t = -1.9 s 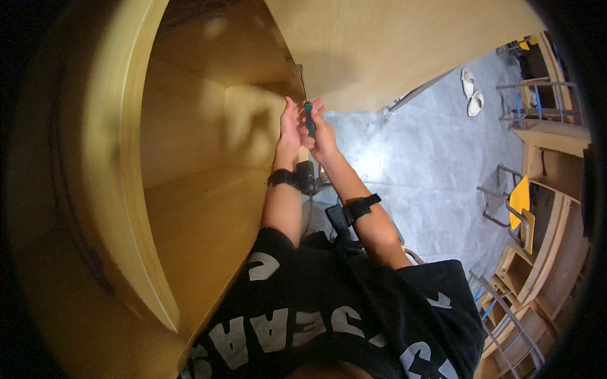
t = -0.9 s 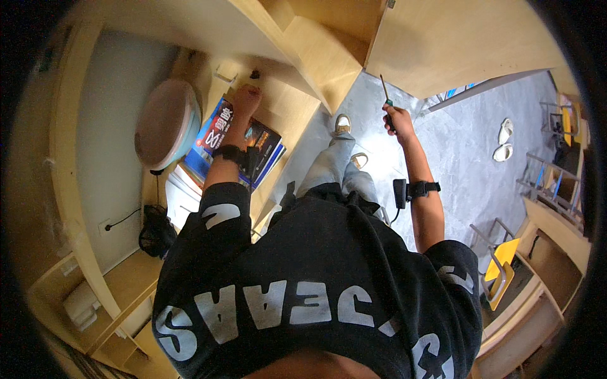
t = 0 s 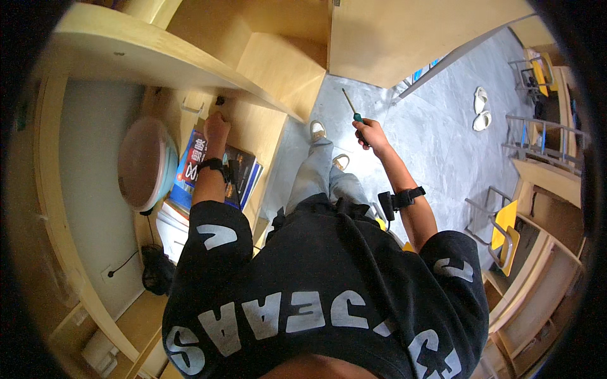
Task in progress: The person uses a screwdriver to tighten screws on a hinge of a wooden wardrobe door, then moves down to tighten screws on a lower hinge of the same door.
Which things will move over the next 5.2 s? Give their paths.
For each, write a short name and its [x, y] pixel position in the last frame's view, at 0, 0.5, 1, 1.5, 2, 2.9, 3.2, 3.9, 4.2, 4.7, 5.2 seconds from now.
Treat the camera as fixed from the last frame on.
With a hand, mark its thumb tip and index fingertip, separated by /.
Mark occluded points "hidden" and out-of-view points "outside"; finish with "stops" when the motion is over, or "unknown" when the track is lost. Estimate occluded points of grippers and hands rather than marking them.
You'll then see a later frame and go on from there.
green-handled screwdriver: [357, 117] [357, 115] [362, 118] [363, 129] [350, 126] [340, 126] [339, 125] [340, 124] [358, 137] [372, 144] [407, 132]
small metal screw: hidden hidden hidden [336, 103] [324, 103] [315, 100] [313, 96] [327, 97] hidden hidden hidden
left hand: [226, 115]/[223, 116] [282, 155]/[283, 154] [318, 102]/[319, 103] [330, 101]/[333, 102] [315, 98]/[320, 96] [308, 96]/[314, 95] [306, 93]/[313, 92] [320, 92]/[326, 93] [342, 97]/[347, 97] [347, 100]/[352, 104] [353, 87]/[358, 84]
right hand: [355, 122]/[356, 127] [356, 121]/[356, 126] [363, 127]/[360, 129] [368, 131]/[365, 139] [355, 127]/[352, 136] [344, 129]/[342, 137] [342, 129]/[340, 135] [340, 121]/[343, 99] [350, 116]/[347, 94] [358, 116]/[354, 99] [403, 103]/[400, 87]

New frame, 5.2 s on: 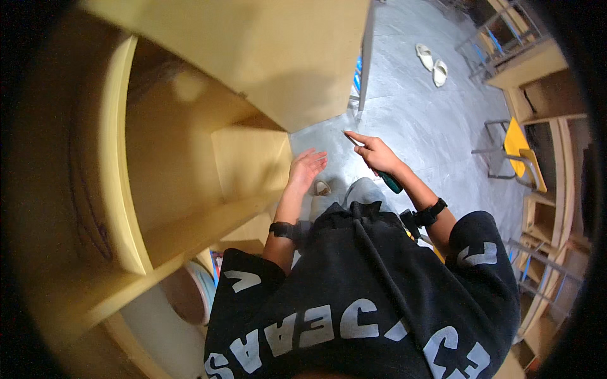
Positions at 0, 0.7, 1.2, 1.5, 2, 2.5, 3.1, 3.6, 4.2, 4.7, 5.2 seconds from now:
green-handled screwdriver: [377, 171] [427, 122] [430, 133] [431, 132] [431, 134] [435, 142] [438, 141] [415, 149] stops
wooden wardrobe door: [270, 52] [237, 34] [233, 165] [221, 217] [219, 174] stops
left hand: [312, 155]/[315, 147] [342, 83]/[337, 66] [338, 205]/[328, 185] [319, 242]/[309, 219] [323, 224]/[320, 225] [379, 153]/[381, 154] [386, 151]/[385, 150] [240, 227]/[238, 225] [246, 225]/[244, 225] [381, 158]/[381, 158] [382, 156]/[385, 157]
right hand: [359, 148]/[348, 133] [412, 106]/[399, 95] [411, 124]/[394, 118] [408, 127]/[390, 121] [408, 130]/[390, 127] [415, 141]/[395, 140] [420, 144]/[400, 141] [421, 152]/[403, 152] [412, 144]/[394, 141] [415, 151]/[394, 150] [418, 149]/[397, 147]

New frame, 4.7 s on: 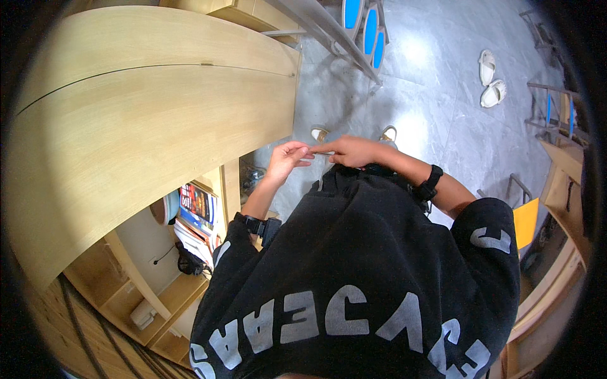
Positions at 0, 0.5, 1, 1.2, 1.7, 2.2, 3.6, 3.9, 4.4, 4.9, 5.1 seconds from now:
green-handled screwdriver: [330, 154] [335, 155] [337, 160] [338, 166] [364, 165] hidden [331, 159] [347, 161] [296, 141] [322, 111] [314, 120]
wooden wardrobe door: [147, 142] [147, 142] [147, 142] [147, 142] [147, 142] [147, 142] [171, 78] [300, 89] stops
left hand: [306, 148]/[309, 147] [306, 147]/[312, 148] [312, 155]/[316, 157] [316, 161]/[317, 164] [310, 147]/[312, 149] [207, 191]/[206, 192] [244, 178]/[245, 180] [236, 152]/[236, 158] [284, 122]/[285, 124] [296, 110]/[299, 107] [283, 99]/[284, 94]
right hand: [333, 159]/[313, 149] [338, 159]/[318, 148] [341, 164]/[320, 155] [343, 171]/[324, 163] [338, 161]/[319, 148] [357, 167]/[336, 162] [335, 161]/[311, 153] [318, 156]/[297, 142] [285, 130]/[278, 120] [310, 101]/[306, 92] [305, 111]/[296, 103]

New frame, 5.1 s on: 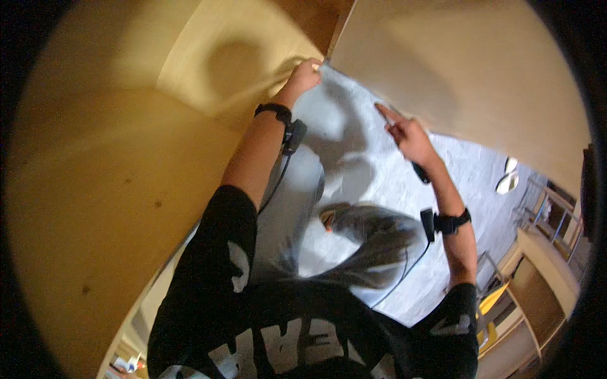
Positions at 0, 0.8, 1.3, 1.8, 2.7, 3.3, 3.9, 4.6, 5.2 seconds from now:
green-handled screwdriver: [406, 153] [367, 135] [342, 111] [325, 97] [315, 91] [314, 91] [318, 94] [316, 91] [313, 90]
small metal screw: hidden hidden [340, 72] [334, 60] stops
left hand: [319, 74]/[322, 66] [304, 61]/[311, 52] [322, 62]/[326, 55] [324, 60]/[329, 59] [309, 111]/[301, 112] [309, 106]/[305, 109] [314, 96]/[311, 104] [314, 95]/[310, 101] [317, 98]/[306, 101]
right hand: [393, 125]/[383, 101] [351, 111]/[338, 90] [341, 89]/[341, 74] [332, 75]/[334, 63] [323, 72]/[318, 71] [328, 70]/[323, 71] stops

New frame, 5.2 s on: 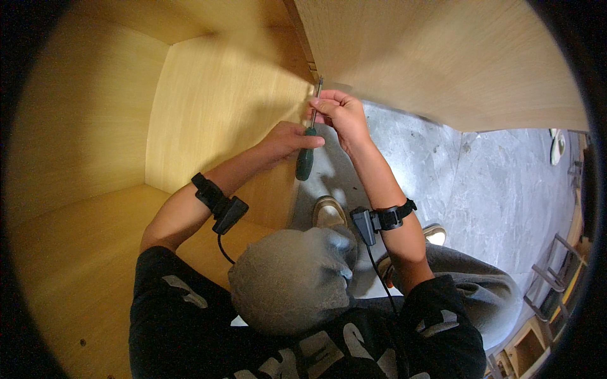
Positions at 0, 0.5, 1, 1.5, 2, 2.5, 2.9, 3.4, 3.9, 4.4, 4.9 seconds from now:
green-handled screwdriver: [311, 131] [312, 126] [340, 136] [339, 150] stops
small metal screw: [321, 80] [317, 77] [335, 88] [320, 103] [314, 106] [312, 104] [311, 108] [311, 104] [311, 111] [310, 101] [310, 107]
left hand: [319, 139]/[308, 148] [309, 128]/[315, 134] [306, 106]/[312, 106] [310, 95]/[316, 92] [306, 94]/[309, 97] [307, 100]/[312, 97] [308, 105]/[312, 101] [308, 102]/[311, 99] [312, 107]/[316, 104] [305, 93]/[309, 90] [311, 102]/[314, 99]
right hand: [315, 99]/[316, 95] [315, 95]/[310, 92] [338, 99]/[330, 102] [330, 119]/[323, 122] unknown

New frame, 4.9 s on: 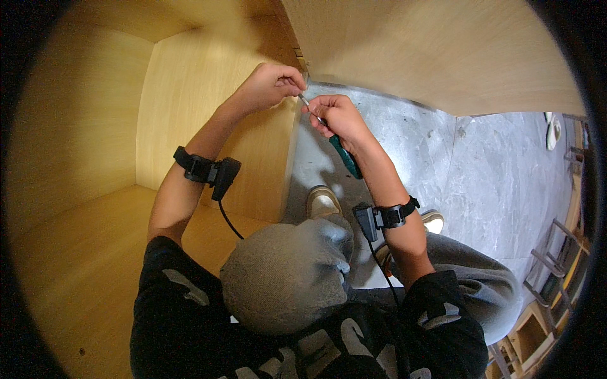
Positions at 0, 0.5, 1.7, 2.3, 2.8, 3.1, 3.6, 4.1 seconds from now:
green-handled screwdriver: [333, 137] [318, 127] [315, 126] [315, 125] [309, 124] stops
small metal screw: [300, 95] [314, 79] [311, 77] stops
left hand: [300, 89]/[303, 86] [310, 70]/[315, 73] [306, 68]/[313, 73] [305, 68]/[313, 73] [309, 144]/[324, 152] [314, 150]/[315, 148] [302, 138]/[315, 140] [304, 142]/[314, 140]
right hand: [313, 106]/[307, 112] [318, 94]/[309, 92] [314, 93]/[308, 92] [314, 92]/[309, 92] [313, 87]/[309, 88] [299, 116]/[300, 116] [308, 125]/[304, 121] [302, 126]/[298, 116]

